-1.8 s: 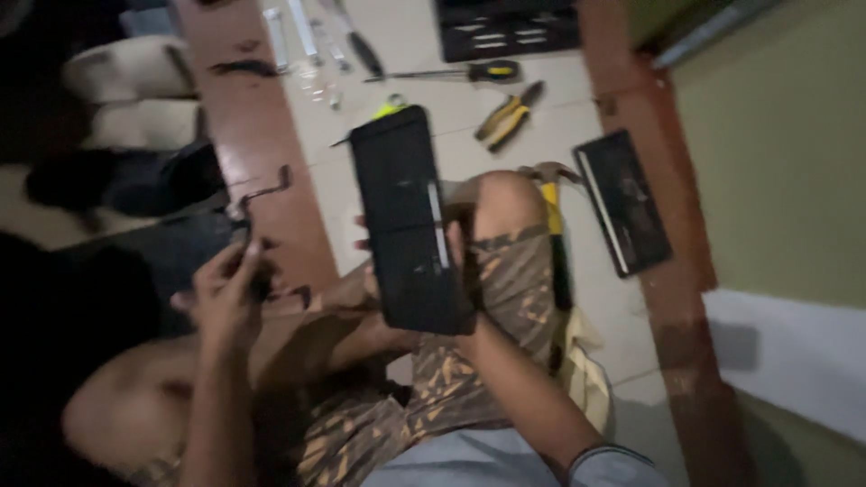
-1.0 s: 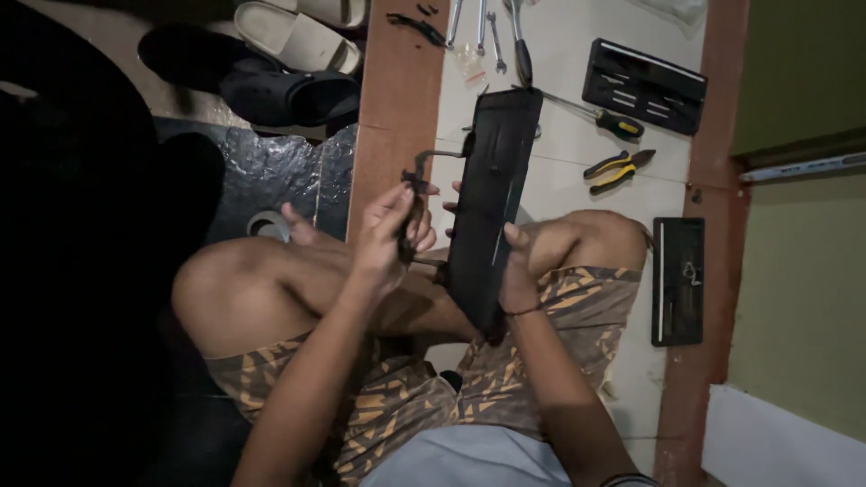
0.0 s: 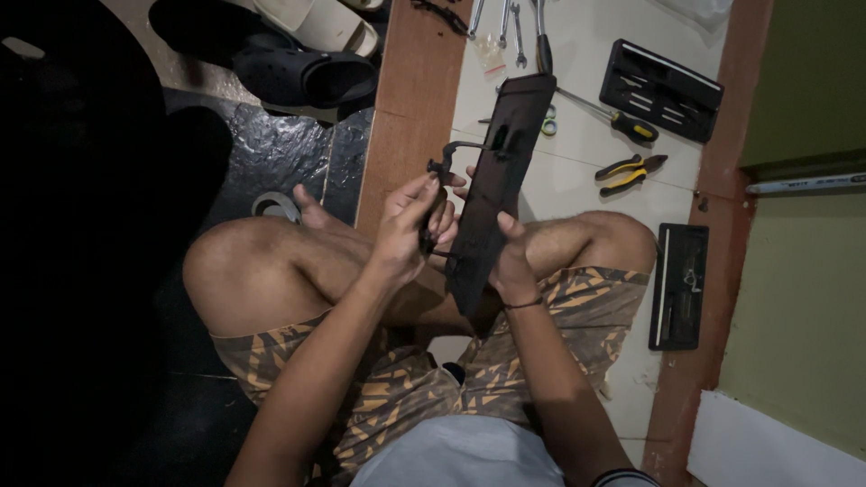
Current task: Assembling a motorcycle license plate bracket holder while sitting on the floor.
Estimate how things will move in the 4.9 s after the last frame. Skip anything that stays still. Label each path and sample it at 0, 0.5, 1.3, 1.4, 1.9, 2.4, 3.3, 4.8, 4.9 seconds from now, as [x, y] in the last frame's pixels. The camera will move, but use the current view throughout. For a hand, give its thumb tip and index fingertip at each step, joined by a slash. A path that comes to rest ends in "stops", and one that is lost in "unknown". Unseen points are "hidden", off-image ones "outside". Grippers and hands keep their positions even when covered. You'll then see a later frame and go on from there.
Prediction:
license plate in black plastic holder: [499, 192] [500, 192] [502, 190] [502, 190] [498, 188] [499, 188] [513, 223] [512, 299] [510, 299]
black metal mounting bracket: [433, 206] [435, 204] [435, 205] [434, 205] [433, 204] [434, 204] [458, 218] [510, 255] [507, 254]
left hand: [432, 180]/[458, 187] [434, 178]/[459, 184] [435, 179]/[461, 186] [435, 179]/[461, 186] [433, 178]/[460, 184] [434, 179]/[460, 183] [460, 200]/[470, 216] [515, 246]/[517, 258] [512, 251]/[515, 259]
right hand: [506, 216]/[473, 171] [502, 217]/[486, 167] [499, 215]/[487, 165] [498, 214]/[490, 164] [493, 215]/[496, 162] [489, 216]/[498, 161] [494, 253]/[489, 201] [500, 327]/[489, 285] [498, 328]/[487, 283]

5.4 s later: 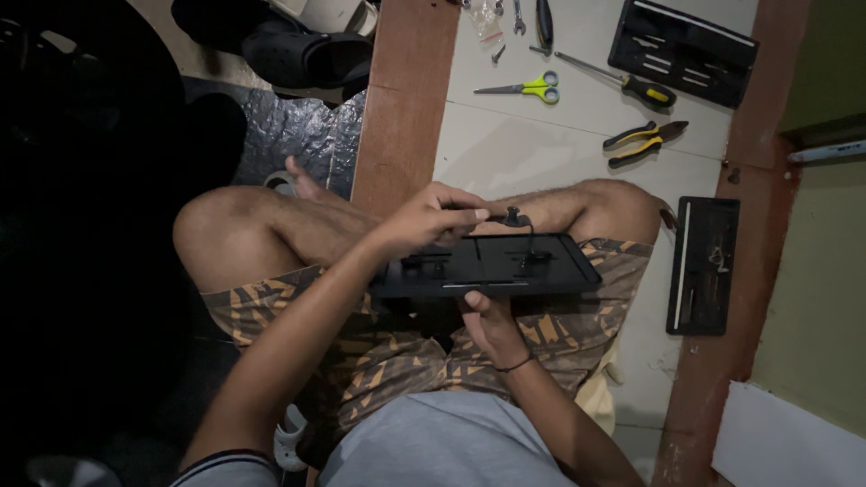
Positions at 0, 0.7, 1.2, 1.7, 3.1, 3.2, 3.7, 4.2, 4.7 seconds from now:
license plate in black plastic holder: [487, 265] [486, 267] [487, 271] [491, 271] [488, 276] [487, 275] [490, 271] [491, 271] [492, 285]
black metal mounting bracket: [482, 219] [480, 241] [489, 255] [496, 259] [491, 268] [493, 268] [494, 257] [488, 239] [487, 261]
left hand: [483, 216]/[499, 215] [481, 236]/[501, 238] [486, 262]/[508, 251] [485, 268]/[489, 259] [484, 262]/[494, 264] [485, 263]/[495, 266] [487, 253]/[502, 251] [484, 239]/[507, 229] [480, 259]/[503, 250]
right hand: [470, 294]/[462, 257] [472, 296]/[468, 254] [473, 296]/[465, 260] [475, 297]/[471, 262] [475, 306]/[473, 271] [476, 307]/[474, 273] [484, 301]/[478, 264] [490, 283]/[476, 251] [479, 304]/[586, 270]

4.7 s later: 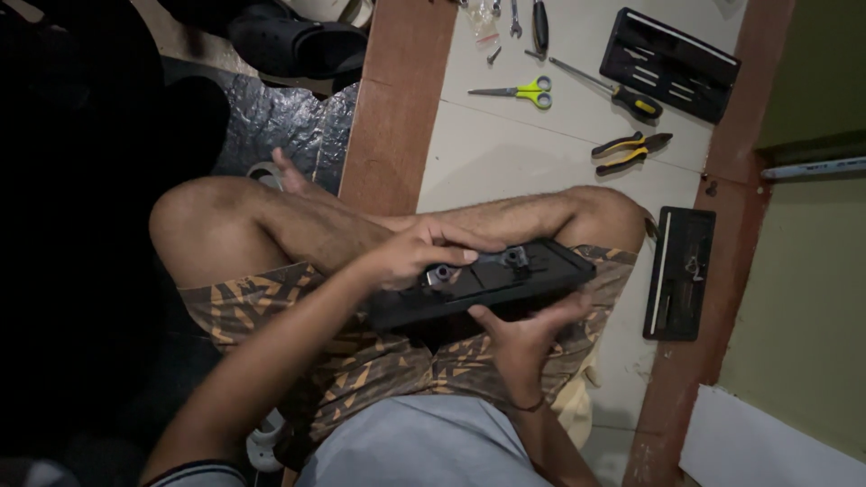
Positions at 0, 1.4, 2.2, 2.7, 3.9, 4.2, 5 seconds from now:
license plate in black plastic holder: [483, 287] [470, 233] [467, 145] [468, 153] [461, 156] [466, 159] [468, 159]
black metal mounting bracket: [479, 262] [486, 202] [472, 122] [476, 120] [467, 96] stops
left hand: [473, 260]/[495, 252] [382, 245]/[398, 215] [368, 156]/[385, 128] [379, 161]/[393, 135] [381, 146]/[376, 140] [386, 148]/[379, 143] [390, 151]/[380, 149]
right hand: [470, 305]/[577, 275] [563, 242]/[559, 215] [538, 169]/[541, 140] [546, 175]/[544, 145] [529, 156]/[536, 142] stops

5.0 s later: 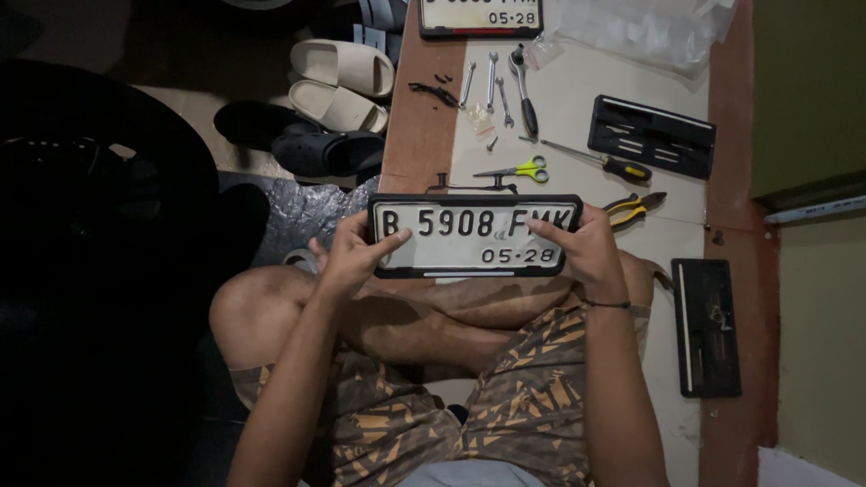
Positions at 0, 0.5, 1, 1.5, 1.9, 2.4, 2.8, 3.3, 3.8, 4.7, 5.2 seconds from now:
license plate in black plastic holder: [474, 235] [486, 253] [490, 273] [489, 274] [489, 301] [476, 291] [473, 277] [455, 216] [451, 207] stops
black metal mounting bracket: [471, 187] [487, 212] [491, 246] [490, 248] [483, 277] [468, 248] [418, 173] [365, 171] [356, 185] [418, 247] [436, 278]
left hand: [406, 234]/[398, 234] [401, 271]/[403, 255] [403, 297]/[408, 274] [408, 302]/[410, 274] [376, 328]/[396, 282] [428, 269]/[419, 239] [386, 198]/[386, 192] [326, 194]/[343, 213] [318, 204]/[342, 219] [380, 234]/[385, 266] [425, 242]/[422, 289]
right hand: [532, 225]/[535, 216] [552, 253]/[560, 238] [568, 272]/[571, 260] [565, 280]/[565, 261] [573, 288]/[565, 283] [562, 292]/[557, 282] [552, 288]/[545, 272] [508, 242]/[487, 225] [494, 248]/[467, 232] [469, 218]/[459, 219] [441, 284]/[451, 283]

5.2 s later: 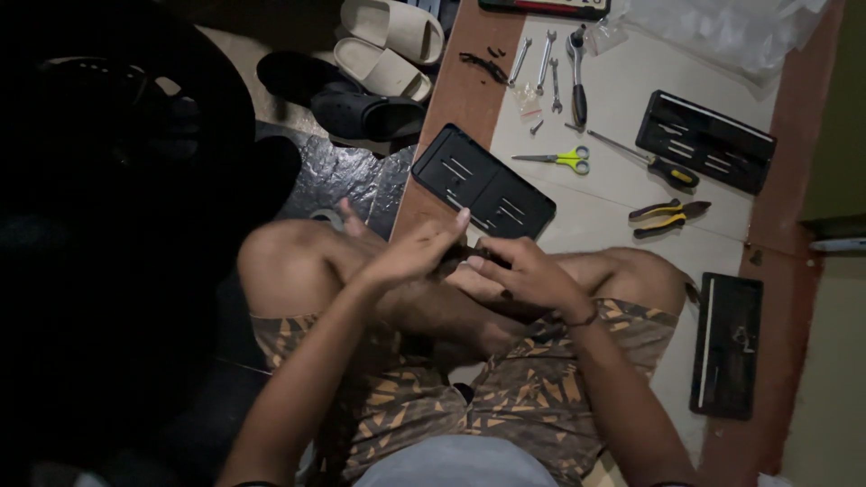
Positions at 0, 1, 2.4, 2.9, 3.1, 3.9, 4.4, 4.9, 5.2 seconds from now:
black metal mounting bracket: [468, 254] [492, 265] [493, 266] [500, 267] [500, 273] [506, 273] [536, 262] [530, 253] [500, 257]
left hand: [463, 217]/[451, 264] [500, 252]/[478, 262] [507, 218]/[478, 258] [514, 233]/[503, 235] [516, 231]/[483, 262] [532, 237]/[507, 261] [453, 152]/[476, 165] [442, 242]/[484, 235] [441, 212]/[464, 221]
right hand: [474, 261]/[483, 262] [479, 273]/[483, 268] [501, 247]/[507, 277] [506, 250]/[506, 277] [503, 259]/[494, 274] [508, 258]/[502, 273] [572, 217]/[556, 240] [601, 220]/[582, 242] [585, 241]/[550, 242]

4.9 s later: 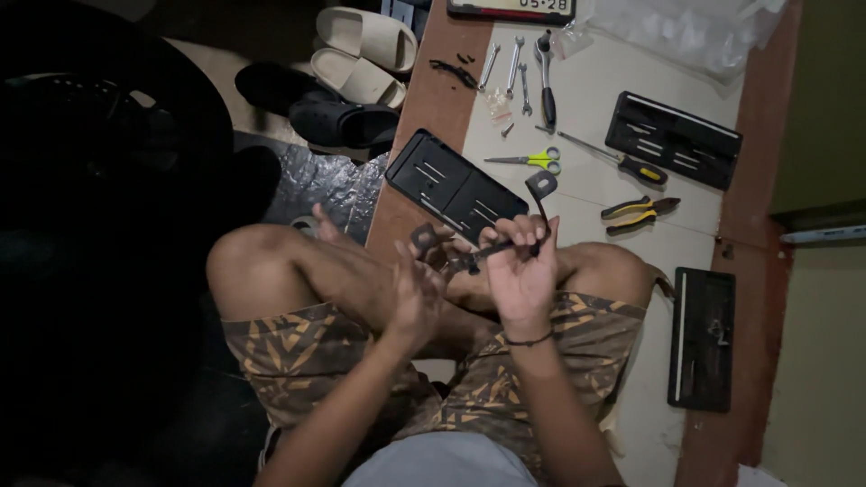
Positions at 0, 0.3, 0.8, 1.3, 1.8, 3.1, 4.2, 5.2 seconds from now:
black metal mounting bracket: [492, 250] [463, 254] [451, 243] [458, 253] [452, 278] [450, 265] [450, 212] [374, 216]
left hand: [407, 241]/[449, 234] [403, 212]/[428, 220] [447, 194]/[450, 208] [457, 238]/[453, 250] [460, 243]/[453, 273] [454, 235]/[440, 269] [409, 205]/[410, 219] [372, 181]/[386, 185]
right hand: [560, 216]/[541, 238] [543, 236]/[511, 238] [460, 228]/[465, 223] [465, 235]/[482, 264] [462, 263]/[480, 286] [457, 248]/[469, 277] [517, 186]/[474, 206] [453, 194]/[481, 168]

